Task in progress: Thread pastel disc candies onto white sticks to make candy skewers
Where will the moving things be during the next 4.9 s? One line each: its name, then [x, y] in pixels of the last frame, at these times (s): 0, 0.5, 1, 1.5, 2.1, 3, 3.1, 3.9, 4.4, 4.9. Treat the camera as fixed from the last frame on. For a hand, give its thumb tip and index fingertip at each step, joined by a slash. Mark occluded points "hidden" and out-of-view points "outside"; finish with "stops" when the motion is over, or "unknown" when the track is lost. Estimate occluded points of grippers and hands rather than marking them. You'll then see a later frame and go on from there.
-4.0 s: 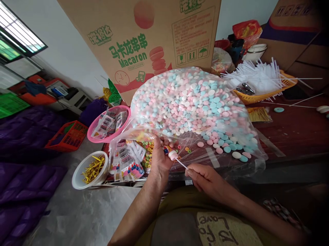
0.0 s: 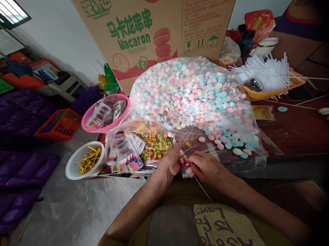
candy skewer in clear printed wrapper: [186, 164] [185, 166] [179, 156] [178, 152] [177, 147] [175, 144] [176, 144] [180, 136] [180, 141] [179, 141]
left hand: [183, 141]/[186, 145] [182, 140]/[184, 145] [168, 134]/[173, 140] [162, 130]/[176, 135] [164, 133]/[179, 143] [169, 129]/[177, 138] [171, 131]/[181, 137] [180, 146]/[178, 140] [177, 147]/[181, 143] [176, 143]/[175, 144]
right hand: [193, 162]/[192, 169] [193, 164]/[197, 170] [201, 179]/[204, 186] [197, 169]/[201, 181] [191, 167]/[198, 178] [188, 160]/[191, 172] [188, 158]/[190, 171] [200, 157]/[195, 152] [200, 160]/[195, 155] [201, 157]/[196, 158]

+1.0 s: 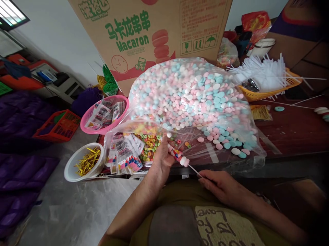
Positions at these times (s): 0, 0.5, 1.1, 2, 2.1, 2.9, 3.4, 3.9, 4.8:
candy skewer in clear printed wrapper: [178, 156] [177, 152] [175, 148] [174, 145] [175, 144] [179, 136] [178, 141] stops
left hand: [167, 134]/[171, 140] [161, 131]/[174, 136] [163, 134]/[178, 143] [168, 129]/[175, 138] [170, 131]/[180, 138] [178, 146]/[177, 140] [176, 148]/[180, 144] [175, 144]/[174, 145] [181, 147]/[181, 146]
right hand: [200, 179]/[202, 186] [195, 169]/[200, 181] [190, 167]/[197, 178] [187, 160]/[190, 172] [187, 158]/[189, 171] [198, 157]/[194, 153] [199, 160]/[193, 155] [199, 157]/[194, 158] [197, 159]/[191, 154]

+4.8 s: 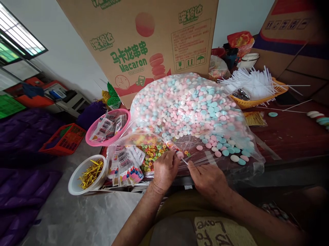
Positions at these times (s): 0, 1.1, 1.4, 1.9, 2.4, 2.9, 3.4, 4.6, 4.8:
candy skewer in clear printed wrapper: [176, 151] [173, 150] [175, 150] [174, 154] [170, 155] [171, 157] [169, 158] [173, 153] [173, 156]
left hand: [179, 156]/[179, 155] [173, 161]/[176, 161] [175, 158]/[175, 159] [173, 159]/[175, 158] [175, 163]/[175, 164] [172, 161]/[174, 162] [170, 162]/[168, 163] [171, 165]/[173, 162] [174, 162]/[173, 161]
right hand: [195, 168]/[189, 163] [190, 166]/[187, 169] [194, 164]/[190, 161] [192, 169]/[187, 164] [189, 171]/[184, 167] [189, 172]/[182, 169] [184, 175]/[180, 174] [181, 165]/[184, 174] [179, 169]/[181, 177]

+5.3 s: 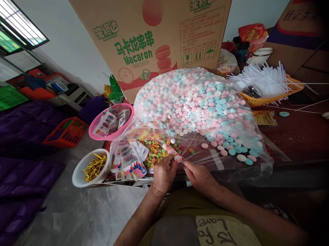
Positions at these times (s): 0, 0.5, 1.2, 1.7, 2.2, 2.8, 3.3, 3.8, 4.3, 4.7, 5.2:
candy skewer in clear printed wrapper: [173, 152] [171, 153] [174, 153] [173, 150] [172, 150] [174, 145] [172, 153] [170, 152] [176, 151] [180, 152] [188, 164]
left hand: [173, 160]/[174, 161] [173, 161]/[175, 163] [177, 165]/[180, 166] [171, 158]/[174, 158] [173, 160]/[176, 160] [179, 163]/[180, 163] [160, 133]/[168, 138] [150, 133]/[160, 132] unknown
right hand: [186, 168]/[180, 165] [187, 167]/[180, 161] [184, 162]/[182, 162] [183, 165]/[181, 164] [187, 160]/[182, 152] [188, 158]/[180, 151] [183, 166]/[179, 161] [185, 167]/[183, 163] [189, 162]/[186, 158] [208, 135]/[205, 134] [194, 153]/[188, 143]

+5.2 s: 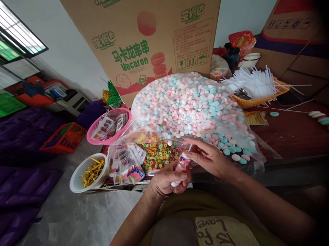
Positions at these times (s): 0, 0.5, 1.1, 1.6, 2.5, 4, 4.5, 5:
candy skewer in clear printed wrapper: [182, 165] [187, 157] [188, 157] [179, 156] [174, 157] [195, 147] [188, 150] [187, 146]
left hand: [185, 175]/[189, 171] [192, 170]/[190, 169] [189, 169]/[191, 161] [169, 151]/[176, 144] [160, 138]/[173, 148] unknown
right hand: [188, 154]/[182, 145] [198, 157]/[196, 159] [201, 153]/[202, 158] [201, 157]/[198, 162] [185, 167]/[186, 177] [200, 159]/[204, 172] [195, 165]/[189, 173] [200, 157]/[195, 147]

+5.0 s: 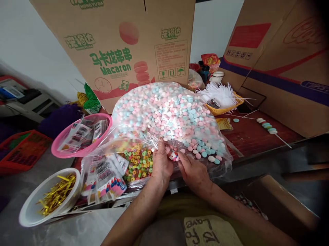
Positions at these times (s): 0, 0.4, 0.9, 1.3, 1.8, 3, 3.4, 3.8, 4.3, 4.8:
candy skewer in clear printed wrapper: [169, 152] [173, 155] [167, 156] [168, 156] [167, 155] [169, 171] [168, 164] [172, 162] [171, 166] [172, 166]
left hand: [162, 136]/[167, 146] [166, 145]/[179, 153] [159, 134]/[161, 137] [154, 137]/[162, 142] [158, 139]/[161, 143] [174, 188]/[170, 169] [175, 178]/[166, 164] [173, 176]/[168, 166] [173, 173]/[169, 171] [168, 175]/[165, 174]
right hand: [181, 162]/[177, 153] [177, 163]/[183, 170] [174, 166]/[173, 173] [177, 164]/[176, 171] [175, 166]/[175, 170] [179, 194]/[181, 202] [178, 176]/[174, 180] [175, 173]/[173, 179] [175, 174]/[176, 179] [175, 185]/[172, 190]

